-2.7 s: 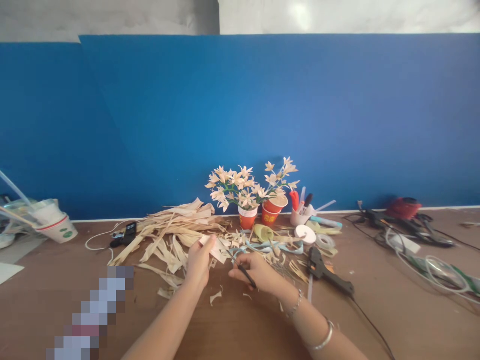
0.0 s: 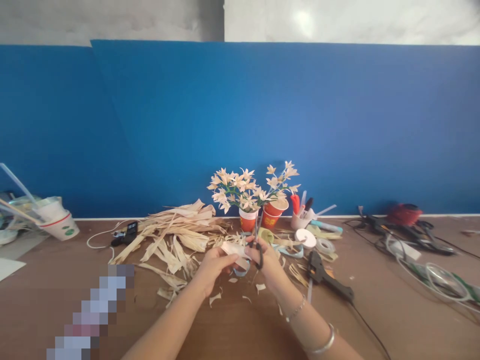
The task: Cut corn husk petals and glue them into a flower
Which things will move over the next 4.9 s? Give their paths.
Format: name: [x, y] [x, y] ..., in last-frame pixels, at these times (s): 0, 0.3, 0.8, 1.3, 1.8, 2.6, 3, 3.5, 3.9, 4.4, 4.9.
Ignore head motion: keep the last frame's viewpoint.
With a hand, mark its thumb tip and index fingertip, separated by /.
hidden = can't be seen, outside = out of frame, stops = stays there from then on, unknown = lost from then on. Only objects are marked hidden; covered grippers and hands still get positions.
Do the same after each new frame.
black-handled scissors: [258, 246] [252, 246] [237, 272] [237, 268] [236, 267] [237, 266] [238, 268] [238, 271] [240, 274] [238, 278] [238, 278]
small pale corn husk piece: [234, 249] [220, 240] [212, 235] stops
left hand: [240, 256]/[239, 253] [227, 242]/[226, 244] [218, 236]/[217, 236] [221, 237]/[220, 238] [220, 236]/[219, 238] [219, 234]/[220, 237] [219, 234]/[220, 237] [220, 236]/[220, 241] [221, 238]/[221, 244] [217, 235]/[217, 243] [218, 236]/[219, 242]
right hand: [244, 249]/[246, 243] [240, 246]/[241, 249] [223, 277]/[227, 276] [223, 274]/[227, 275] [223, 273]/[231, 277] [223, 273]/[234, 277] [225, 275]/[234, 280] [227, 279]/[235, 284] [228, 285]/[239, 287] [227, 288]/[233, 289] [226, 291]/[234, 290]

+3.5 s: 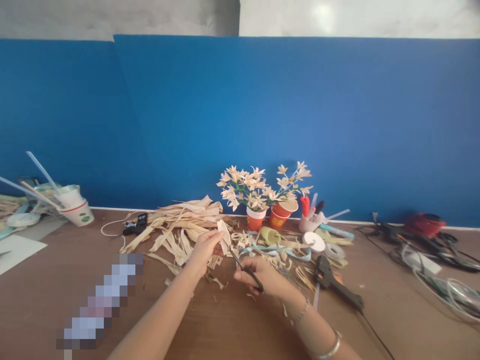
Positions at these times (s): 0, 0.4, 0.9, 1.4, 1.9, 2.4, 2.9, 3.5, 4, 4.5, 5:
left hand: [227, 233]/[227, 238] [228, 235]/[228, 241] [225, 232]/[224, 240] [226, 233]/[226, 239] [225, 232]/[226, 239] [223, 231]/[222, 234] stops
right hand: [233, 276]/[241, 281] [234, 282]/[244, 285] [233, 284]/[238, 286] [232, 288]/[239, 287] [232, 286]/[243, 288] [234, 283]/[245, 284] [234, 279]/[246, 281] [233, 275]/[245, 279] stops

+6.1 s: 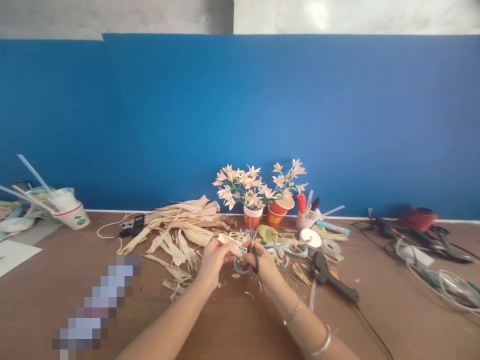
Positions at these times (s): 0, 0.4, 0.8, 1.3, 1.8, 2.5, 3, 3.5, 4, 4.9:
black-handled scissors: [253, 249] [246, 262] [249, 254] [256, 247] [235, 267] [234, 267] [249, 251] [256, 248] [239, 266] [242, 263]
small pale corn husk piece: [230, 245] [214, 234] [227, 239] [231, 252] [214, 240] [215, 243] [223, 245] [237, 246] [222, 239] [227, 243]
left hand: [235, 242]/[232, 243] [218, 234]/[216, 233] [233, 244]/[231, 240] [241, 247]/[237, 247] [218, 232]/[219, 246] [222, 234]/[222, 250] [234, 239]/[229, 245] [239, 245]/[238, 249] [224, 237]/[224, 243] [232, 240]/[230, 243]
right hand: [243, 256]/[244, 247] [241, 272]/[237, 263] [234, 260]/[238, 248] [243, 249]/[245, 245] [222, 273]/[224, 278] [220, 270]/[228, 276] [234, 252]/[237, 253] [242, 249]/[247, 244] [224, 270]/[227, 268] [227, 260]/[231, 266]

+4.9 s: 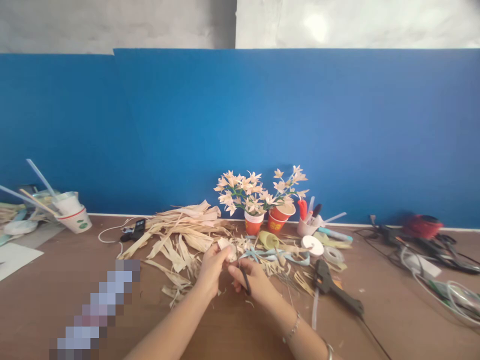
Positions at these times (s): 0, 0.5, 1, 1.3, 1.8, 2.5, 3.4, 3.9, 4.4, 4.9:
small pale corn husk piece: [227, 249] [224, 247] [224, 248] [223, 247] [223, 244] [226, 241] [226, 240] stops
right hand: [228, 267]/[231, 273] [226, 270]/[228, 277] [226, 270]/[229, 277] [225, 270]/[229, 276] [226, 270]/[233, 278] [231, 269]/[236, 277] [233, 273]/[240, 278] stops

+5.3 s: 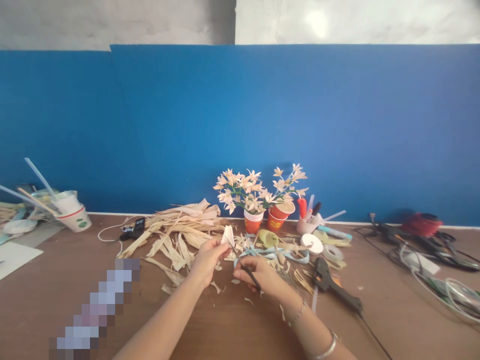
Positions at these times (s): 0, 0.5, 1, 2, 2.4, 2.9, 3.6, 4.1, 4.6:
black-handled scissors: [243, 267] [244, 268] [243, 275] [243, 272] [243, 272] [243, 274] [252, 258] [259, 276] [258, 276]
small pale corn husk piece: [227, 237] [226, 237] [221, 248] [223, 250] [222, 250] [223, 248] [230, 257] [224, 257] [225, 261]
left hand: [232, 244]/[229, 246] [230, 243]/[227, 242] [227, 241]/[221, 243] [223, 237]/[218, 240] [219, 240]/[217, 240] [218, 241]/[217, 240] [231, 242]/[225, 249] [229, 244]/[220, 251] [234, 249]/[226, 253]
right hand: [232, 273]/[238, 278] [231, 275]/[240, 279] [231, 287]/[240, 288] [230, 283]/[241, 284] [230, 283]/[240, 284] [229, 282]/[242, 285] [237, 258]/[241, 255] [252, 287]/[253, 290] [253, 289]/[253, 292]

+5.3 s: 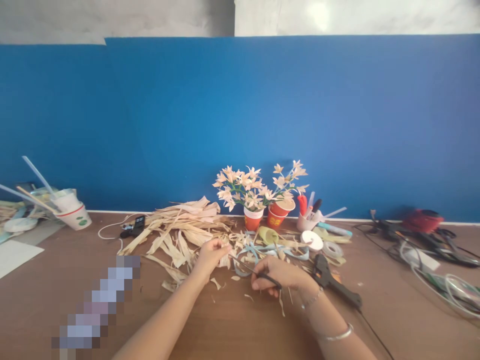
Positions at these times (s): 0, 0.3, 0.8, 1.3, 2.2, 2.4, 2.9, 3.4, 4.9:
black-handled scissors: [259, 275] [264, 279] [256, 268] [245, 266] [245, 265] [246, 265] [245, 264] [245, 263] [246, 270]
small pale corn husk piece: [224, 259] [229, 251] [225, 246] [227, 249] [227, 248] [227, 247] [227, 246] [226, 241] [223, 249]
left hand: [233, 247]/[227, 251] [230, 245]/[228, 249] [224, 234]/[218, 245] [227, 236]/[222, 248] [226, 235]/[224, 244] [226, 235]/[227, 238] [225, 235]/[227, 232] [229, 239]/[224, 237] [228, 236]/[227, 241]
right hand: [253, 288]/[255, 289] [260, 293]/[260, 295] [248, 279]/[248, 279] [233, 272]/[235, 276] [233, 269]/[242, 279] [234, 269]/[243, 279] [234, 269]/[243, 279] [235, 268]/[242, 276] [237, 279]/[246, 285]

